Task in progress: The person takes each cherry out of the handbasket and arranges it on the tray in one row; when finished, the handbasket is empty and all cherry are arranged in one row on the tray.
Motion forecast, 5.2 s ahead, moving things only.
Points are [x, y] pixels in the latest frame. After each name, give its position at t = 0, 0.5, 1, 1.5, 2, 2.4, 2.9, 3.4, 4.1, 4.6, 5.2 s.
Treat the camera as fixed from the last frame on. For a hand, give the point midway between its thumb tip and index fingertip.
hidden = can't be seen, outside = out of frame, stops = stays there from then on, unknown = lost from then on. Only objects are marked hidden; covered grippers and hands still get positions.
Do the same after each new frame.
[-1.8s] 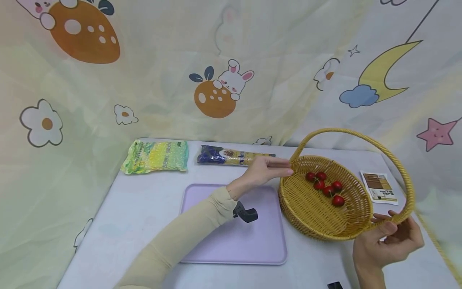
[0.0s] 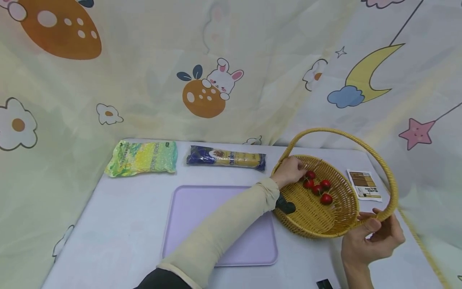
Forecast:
dark red cherry: [302, 177] [304, 177] [305, 176] [289, 170] [257, 173] [226, 182] [192, 202] [178, 212] stops
left hand: [308, 171] [307, 171] [309, 169] [292, 165] [260, 170] [227, 180] [193, 201] [179, 212] [178, 213] [222, 193] [281, 175]

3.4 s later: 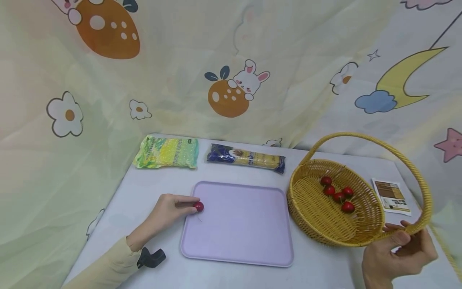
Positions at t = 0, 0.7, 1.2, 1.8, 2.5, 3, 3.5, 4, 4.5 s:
left hand: [199, 207] [198, 207] [242, 191] [303, 178] [349, 173] [344, 173] [334, 175] [333, 182] [337, 177]

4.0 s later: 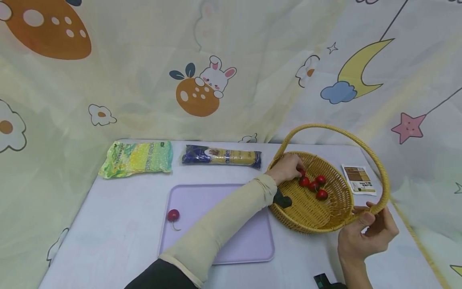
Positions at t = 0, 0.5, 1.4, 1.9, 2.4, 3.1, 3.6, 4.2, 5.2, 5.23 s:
dark red cherry: [302, 173] [303, 168] [250, 175] [201, 198] [188, 211] [188, 214] stops
left hand: [307, 173] [310, 168] [254, 176] [204, 200] [191, 214] [191, 214] [221, 189] [279, 173] [320, 168] [319, 169]

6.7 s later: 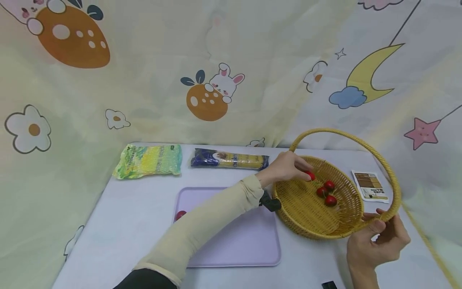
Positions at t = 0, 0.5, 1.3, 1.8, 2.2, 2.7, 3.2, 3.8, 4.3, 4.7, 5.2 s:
bright red cherry: [310, 176] [281, 177] [224, 199] [214, 209] [214, 214] stops
left hand: [315, 174] [287, 178] [229, 200] [218, 210] [219, 214] [218, 213] [235, 194] [286, 184] [319, 175] [339, 172] [336, 176]

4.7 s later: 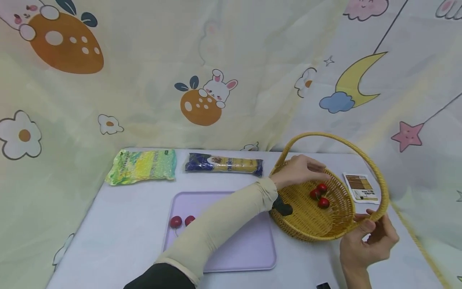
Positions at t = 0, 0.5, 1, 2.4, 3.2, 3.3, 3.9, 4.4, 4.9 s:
dark red cherry: [315, 194] [315, 194] [315, 193] [313, 192] [320, 187] [321, 187] [295, 186] [257, 199] [233, 217]
left hand: [331, 174] [329, 178] [323, 191] [319, 195] [324, 188] [324, 187] [300, 189] [261, 203] [236, 220]

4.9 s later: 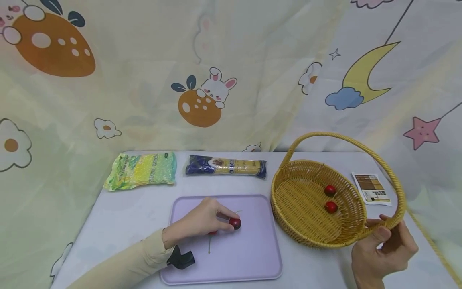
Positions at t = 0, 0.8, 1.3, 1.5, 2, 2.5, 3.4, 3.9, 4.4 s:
left hand: [239, 226] [239, 222] [267, 200] [283, 192] [308, 181] [329, 178] [344, 182] [342, 189] [344, 198]

